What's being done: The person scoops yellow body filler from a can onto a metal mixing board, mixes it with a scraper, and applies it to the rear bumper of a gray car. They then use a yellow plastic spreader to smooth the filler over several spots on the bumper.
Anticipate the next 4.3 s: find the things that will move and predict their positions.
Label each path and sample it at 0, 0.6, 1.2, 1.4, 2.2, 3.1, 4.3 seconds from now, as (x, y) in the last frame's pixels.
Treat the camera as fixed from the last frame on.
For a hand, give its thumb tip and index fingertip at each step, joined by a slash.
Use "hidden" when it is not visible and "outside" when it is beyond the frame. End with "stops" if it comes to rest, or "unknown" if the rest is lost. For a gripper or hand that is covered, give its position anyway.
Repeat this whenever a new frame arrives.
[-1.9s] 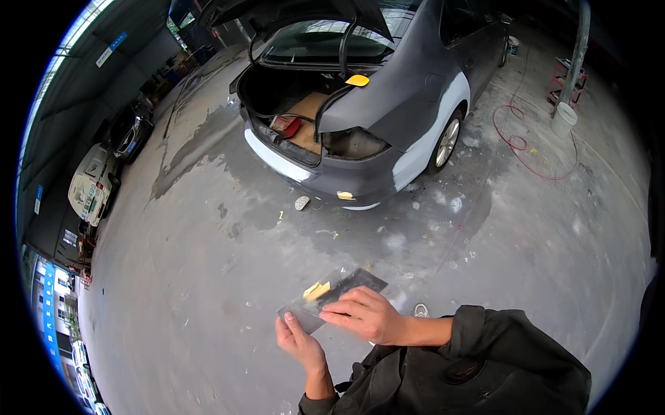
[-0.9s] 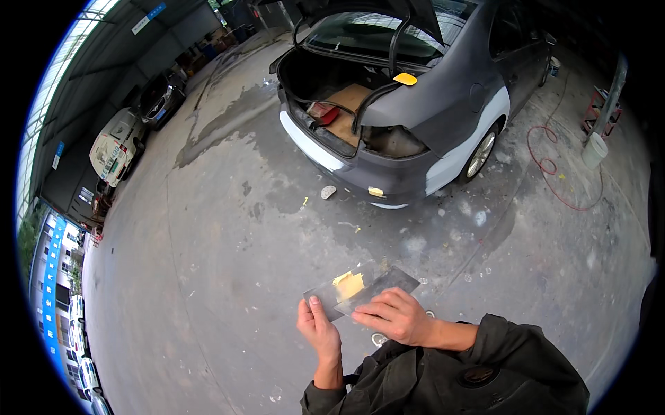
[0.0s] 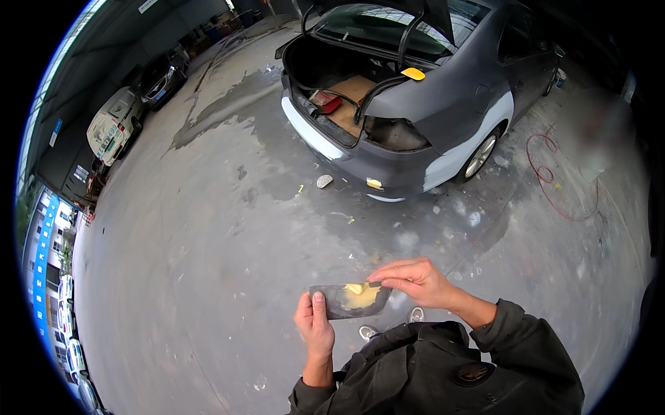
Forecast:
dark metal mixing board: (349, 300) (327, 292) (351, 295) (350, 297) (350, 296) (328, 290) (340, 293)
thin metal scraper: (378, 282) (374, 270) (362, 273) (374, 276) (375, 286) (375, 272) (382, 263)
left hand: (318, 294)/(327, 302) (311, 292)/(321, 305) (323, 291)/(332, 296) (321, 291)/(330, 296) (345, 295)/(348, 298) (314, 289)/(324, 295) (316, 291)/(324, 300)
right hand: (387, 285)/(376, 280) (370, 306)/(356, 295) (378, 280)/(367, 271) (382, 275)/(372, 272) (376, 262)/(371, 262) (374, 306)/(358, 295) (377, 295)/(363, 286)

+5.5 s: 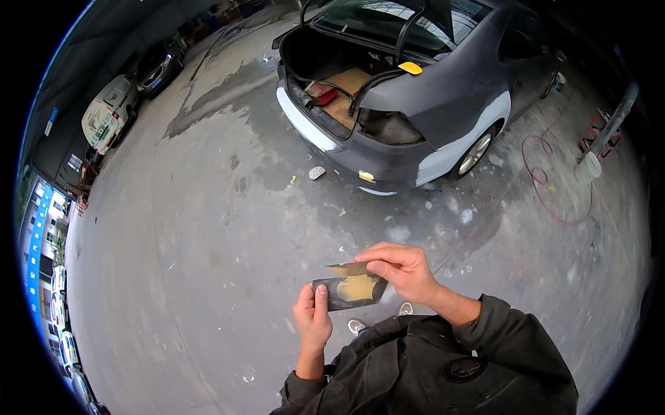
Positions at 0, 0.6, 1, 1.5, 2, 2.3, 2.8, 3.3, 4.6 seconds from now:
dark metal mixing board: (349, 290) (327, 279) (346, 292) (333, 292) (315, 286) (314, 288) (333, 290) (328, 282) (321, 283)
thin metal scraper: (355, 268) (372, 273) (368, 276) (366, 274) (364, 269) (361, 271) (364, 263) (385, 263) (370, 264)
left hand: (318, 284)/(326, 289) (300, 283)/(306, 296) (342, 288)/(341, 295) (300, 285)/(310, 294) (300, 286)/(312, 293) (299, 287)/(310, 296) (307, 286)/(315, 292) (299, 283)/(307, 292) (307, 280)/(316, 291)
right hand: (369, 271)/(358, 261) (374, 250)/(369, 251) (373, 246)/(365, 249) (368, 272)/(360, 264) (357, 302)/(346, 292) (356, 304)/(343, 295) (361, 286)/(353, 277) (386, 246)/(383, 247) (368, 295)/(354, 285)

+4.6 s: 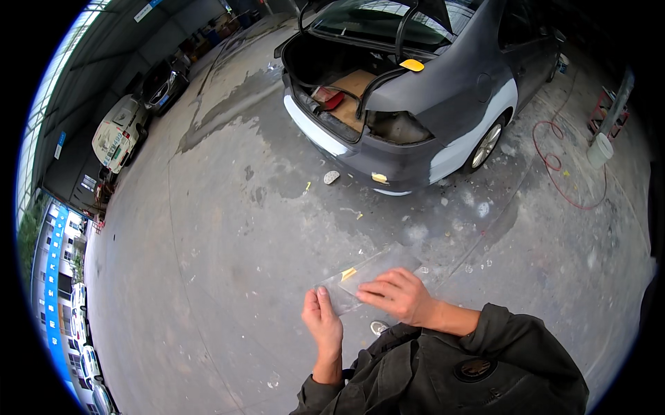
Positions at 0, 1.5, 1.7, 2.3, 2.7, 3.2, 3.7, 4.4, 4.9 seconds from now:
dark metal mixing board: (335, 289) (346, 288) (349, 278) (349, 277) (354, 292) (347, 288) (364, 301) (331, 299) (339, 293)
thin metal scraper: (380, 269) (387, 259) (382, 281) (389, 276) (384, 272) (378, 286) (374, 272) (376, 278) (377, 284)
left hand: (320, 288)/(330, 298) (323, 286)/(333, 291) (321, 285)/(331, 291) (322, 284)/(332, 289) (323, 287)/(333, 290) (328, 292)/(336, 300) (333, 295)/(338, 301) (316, 298)/(326, 303) (315, 301)/(326, 306)
right hand: (380, 299)/(365, 290) (379, 289)/(366, 281) (376, 309)/(361, 301) (377, 302)/(367, 297) (388, 267)/(381, 263) (378, 260)/(374, 263) (387, 260)/(375, 257) (371, 309)/(359, 301) (371, 315)/(358, 309)

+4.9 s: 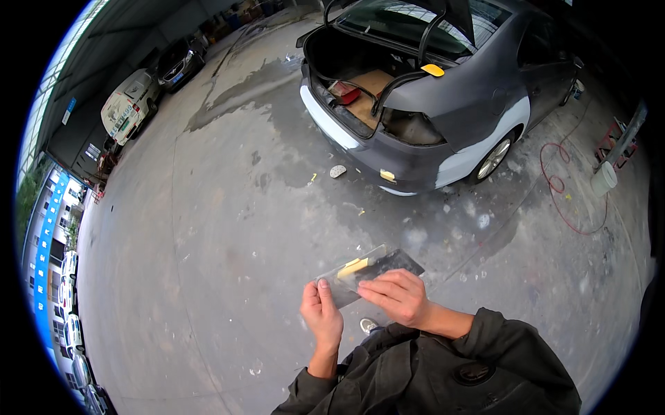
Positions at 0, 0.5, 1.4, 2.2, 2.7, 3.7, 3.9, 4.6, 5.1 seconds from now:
dark metal mixing board: (345, 276) (361, 292) (343, 282) (343, 275) (346, 283) (332, 284) (346, 271) (362, 284) (350, 268)
thin metal scraper: (384, 270) (366, 274) (383, 267) (390, 263) (368, 261) (374, 262) (377, 274) (380, 264) (383, 271)
left hand: (320, 281)/(330, 288) (330, 286)/(337, 288) (325, 279)/(335, 288) (313, 274)/(321, 279) (343, 279)/(341, 286) (318, 275)/(325, 283) (317, 278)/(325, 284) (330, 281)/(335, 282) (323, 273)/(330, 278)
right hand: (375, 301)/(363, 293) (381, 275)/(373, 269) (376, 300)/(363, 291) (394, 243)/(391, 241) (378, 234)/(371, 238) (369, 297)/(357, 287) (371, 304)/(358, 295) (391, 264)/(381, 259) (378, 300)/(366, 291)

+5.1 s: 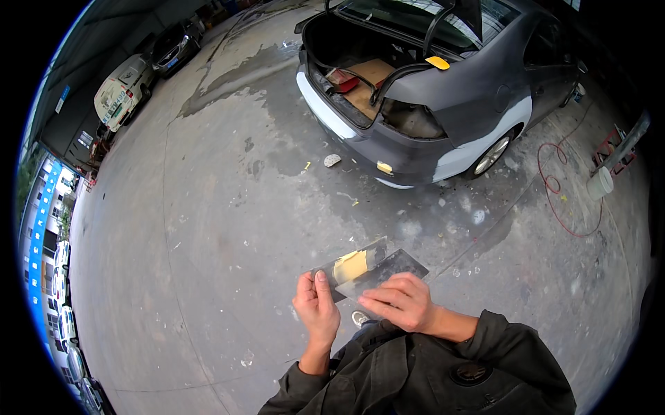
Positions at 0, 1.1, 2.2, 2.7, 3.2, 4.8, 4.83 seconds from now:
dark metal mixing board: (349, 269) (370, 282) (343, 282) (341, 285) (295, 292) (287, 216) (286, 207)
thin metal scraper: (384, 274) (369, 254) (368, 280) (353, 240) (320, 277) (274, 189) (275, 181)
left hand: (321, 275)/(327, 279) (338, 273)/(342, 278) (330, 280)/(336, 288) (313, 285)/(316, 289) (256, 284)/(268, 288) (265, 210)/(274, 207) (262, 202)/(271, 200)
right hand: (378, 303)/(367, 295) (387, 259)/(378, 248) (372, 252)/(367, 256) (373, 231)/(362, 225) (338, 280)/(325, 275) (436, 75)/(439, 76) (439, 71)/(443, 71)

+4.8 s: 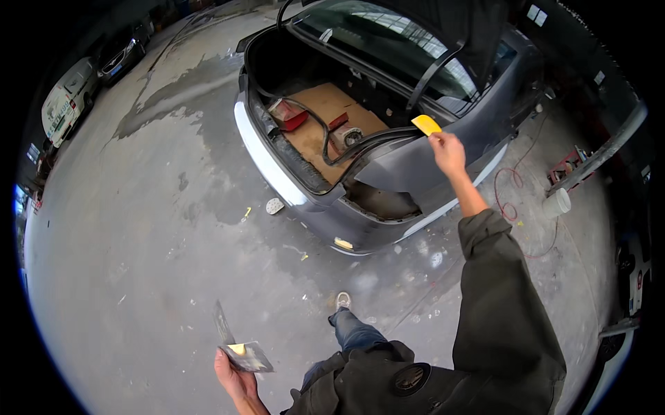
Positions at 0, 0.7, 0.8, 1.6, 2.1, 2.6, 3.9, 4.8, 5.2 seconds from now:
dark metal mixing board: (247, 357) (237, 224) (235, 220) (262, 242) (264, 254) (292, 241) (290, 235) (284, 231) (285, 232)
thin metal scraper: (223, 323) (226, 191) (225, 185) (257, 224) (259, 241) (279, 223) (274, 217) stops
yellow plastic spreader: (427, 126) (441, 154) (427, 197) (331, 255) (330, 258) (330, 267) (338, 255) (332, 250) (327, 247)
left hand: (218, 355)/(227, 349) (207, 216)/(217, 214) (210, 206)/(218, 206) (251, 228)/(255, 223) (252, 244)/(256, 240) (277, 240)/(278, 238) (275, 234)/(277, 233) (270, 229)/(271, 229) (271, 230)/(272, 229)
right hand: (427, 143)/(430, 141) (446, 163)/(446, 162) (436, 208)/(436, 204) (327, 264)/(354, 256) (328, 258)/(346, 247) (326, 267)/(330, 268) (345, 254)/(347, 257) (336, 250)/(337, 252) (326, 247)/(328, 248)

